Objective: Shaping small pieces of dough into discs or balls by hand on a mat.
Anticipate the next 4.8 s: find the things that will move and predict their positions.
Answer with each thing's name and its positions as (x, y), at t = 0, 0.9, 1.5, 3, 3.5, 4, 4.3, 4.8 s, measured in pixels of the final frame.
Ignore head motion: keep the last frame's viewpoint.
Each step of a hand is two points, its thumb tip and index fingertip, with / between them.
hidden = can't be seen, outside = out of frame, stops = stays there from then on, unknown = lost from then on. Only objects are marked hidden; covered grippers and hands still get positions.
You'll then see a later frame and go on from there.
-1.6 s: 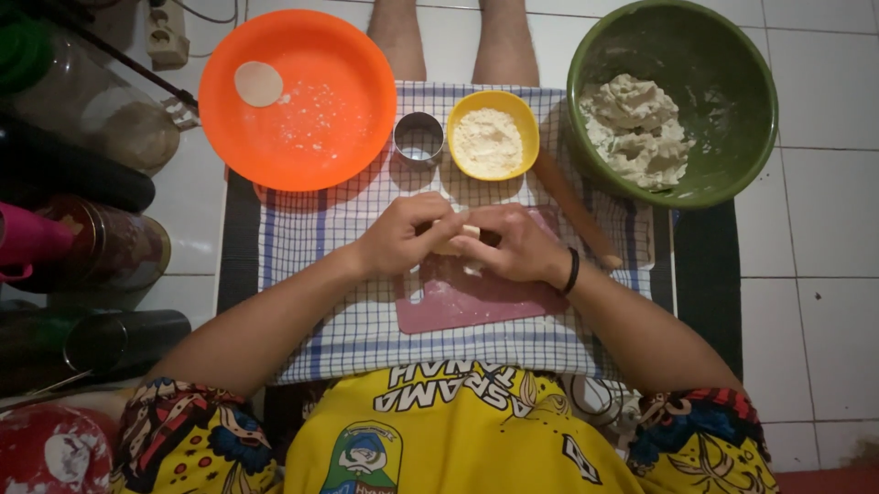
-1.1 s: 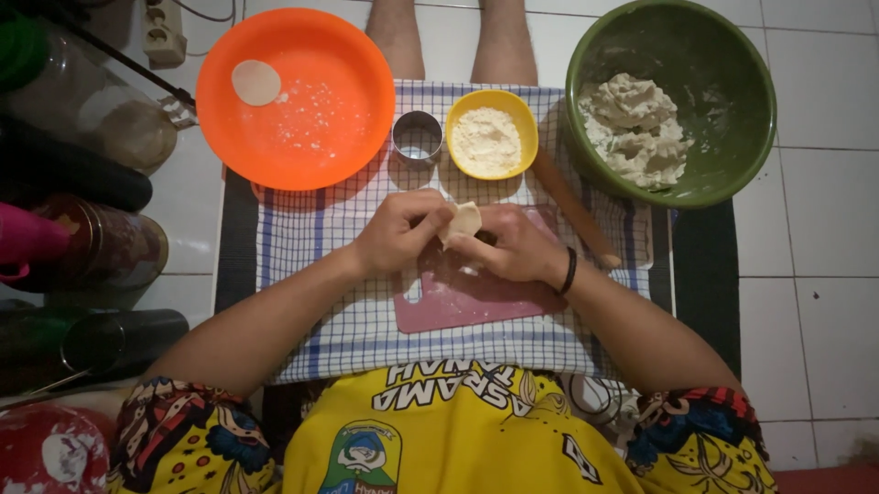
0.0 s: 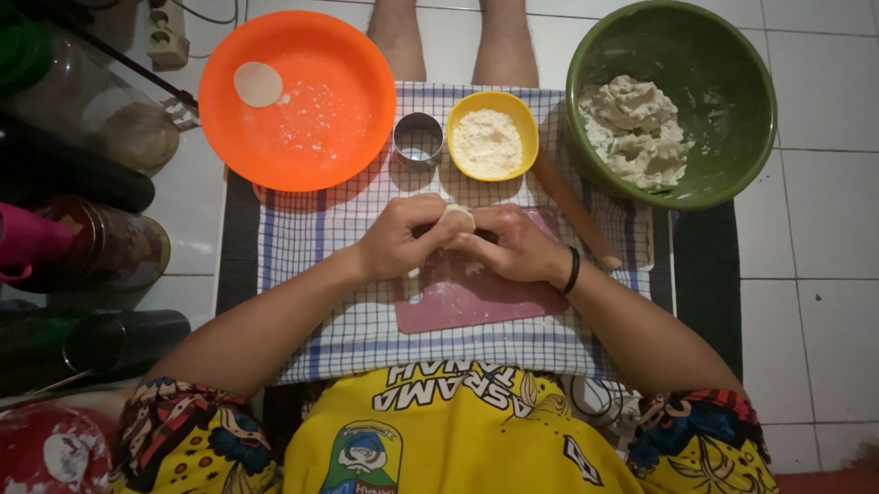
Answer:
small flat dough disc: (459, 222) (451, 238) (451, 237) (460, 223) (465, 233) (463, 217) stops
left hand: (461, 221)/(440, 245) (454, 213)/(432, 252) (448, 211)/(437, 244) (452, 212)/(435, 245) (457, 217)/(445, 239) (455, 215)/(446, 237) (456, 218)/(447, 237) (458, 221)/(454, 219)

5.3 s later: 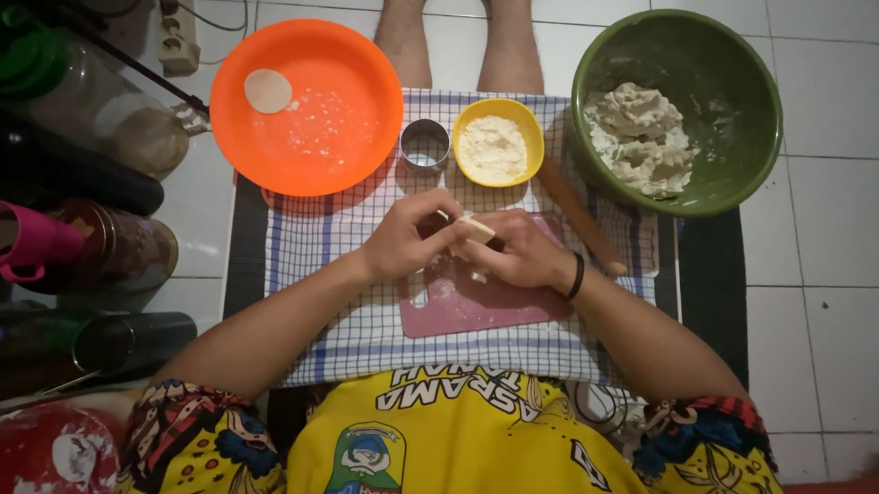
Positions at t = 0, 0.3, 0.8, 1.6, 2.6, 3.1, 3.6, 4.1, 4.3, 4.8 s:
left hand: (466, 224)/(463, 226) (464, 225)/(463, 223) (465, 222)/(460, 224) (464, 221)/(462, 230) (467, 220)/(456, 241) (465, 216)/(456, 236) (465, 228)/(454, 253) (462, 226)/(442, 257) stops

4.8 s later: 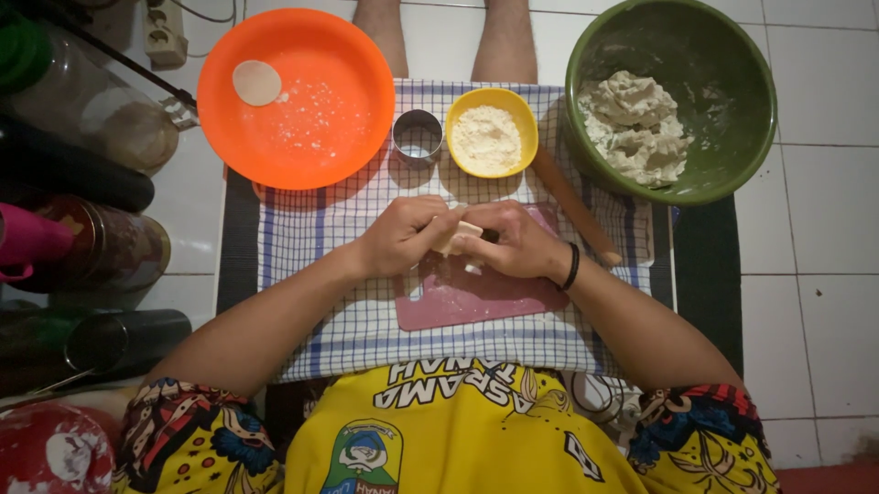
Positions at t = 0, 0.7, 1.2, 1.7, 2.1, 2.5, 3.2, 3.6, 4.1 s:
small flat dough disc: (456, 236) (454, 235) (454, 232) (460, 227) (456, 227) (447, 212) stops
left hand: (455, 211)/(434, 249) (453, 208)/(435, 243) (466, 232)/(446, 246) (456, 216)/(441, 245) (459, 218)/(437, 247) (442, 196)/(426, 242) stops

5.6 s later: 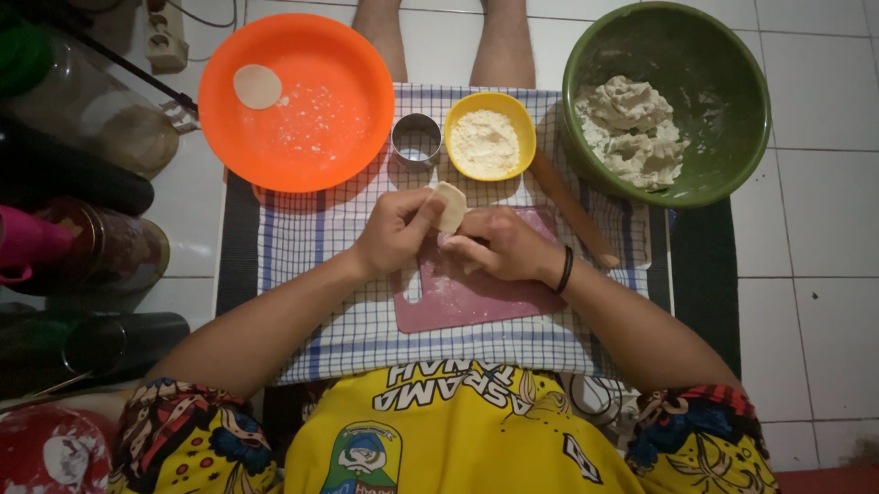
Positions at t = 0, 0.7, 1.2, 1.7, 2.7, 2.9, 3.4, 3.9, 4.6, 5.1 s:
small flat dough disc: (449, 207) (447, 204) (449, 205) (448, 205) (457, 203) (456, 206) (460, 211) (453, 217) (455, 224) (446, 218)
left hand: (443, 197)/(436, 235) (446, 193)/(446, 229) (445, 192)/(447, 231) (444, 193)/(446, 229) (449, 196)/(444, 224) (448, 198)/(441, 224) (453, 200)/(459, 218) (456, 198)/(461, 223) (459, 204)/(469, 226) (442, 195)/(454, 230)
right hand: (447, 247)/(465, 255) (450, 255)/(454, 249) (451, 237)/(461, 243) (448, 252)/(451, 243) (458, 221)/(473, 242) (461, 222)/(475, 248) (455, 222)/(474, 244) (448, 226)/(466, 240) (448, 234)/(467, 245) (437, 230)/(459, 246)

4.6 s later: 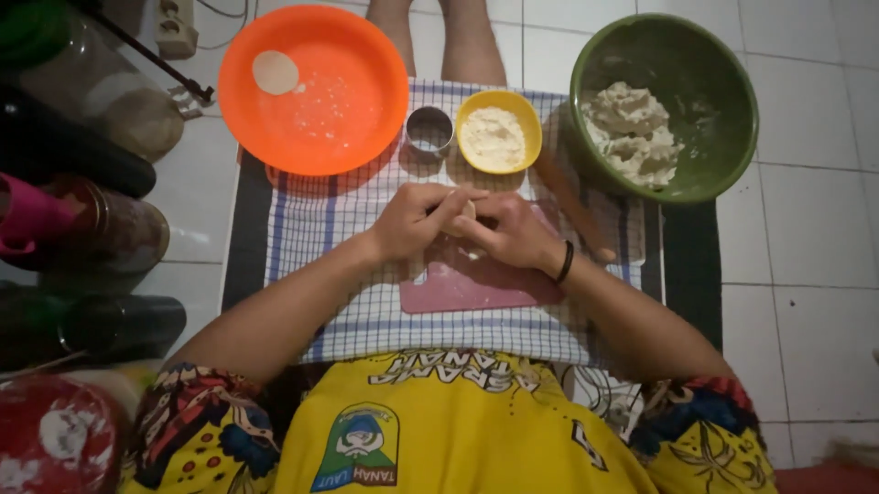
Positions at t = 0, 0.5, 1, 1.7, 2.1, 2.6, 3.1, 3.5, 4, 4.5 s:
small flat dough disc: (461, 215) (453, 209) (453, 207) (450, 201) (447, 209) (444, 208) (444, 204) stops
left hand: (468, 194)/(476, 218) (452, 184)/(461, 220) (453, 184)/(467, 213) (444, 175)/(472, 190) (454, 184)/(460, 194) (454, 184)/(459, 187) (452, 178)/(458, 180) (447, 173)/(457, 179) (448, 176)/(447, 193) (448, 176)/(448, 196)
right hand: (454, 226)/(471, 237) (444, 220)/(464, 238) (447, 212)/(463, 240) (452, 209)/(464, 236) (450, 203)/(468, 240) (451, 199)/(463, 238) (450, 202)/(463, 238) (453, 199)/(468, 238) (444, 206)/(466, 237) (446, 201)/(461, 236)

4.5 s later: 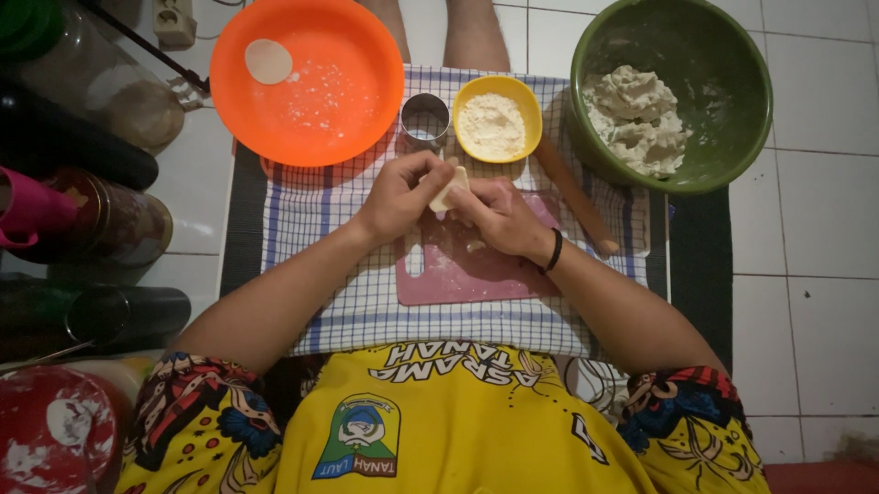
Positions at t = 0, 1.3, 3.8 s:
right hand: (448, 192)/(464, 228) (435, 209)/(453, 235) (449, 193)/(465, 229)

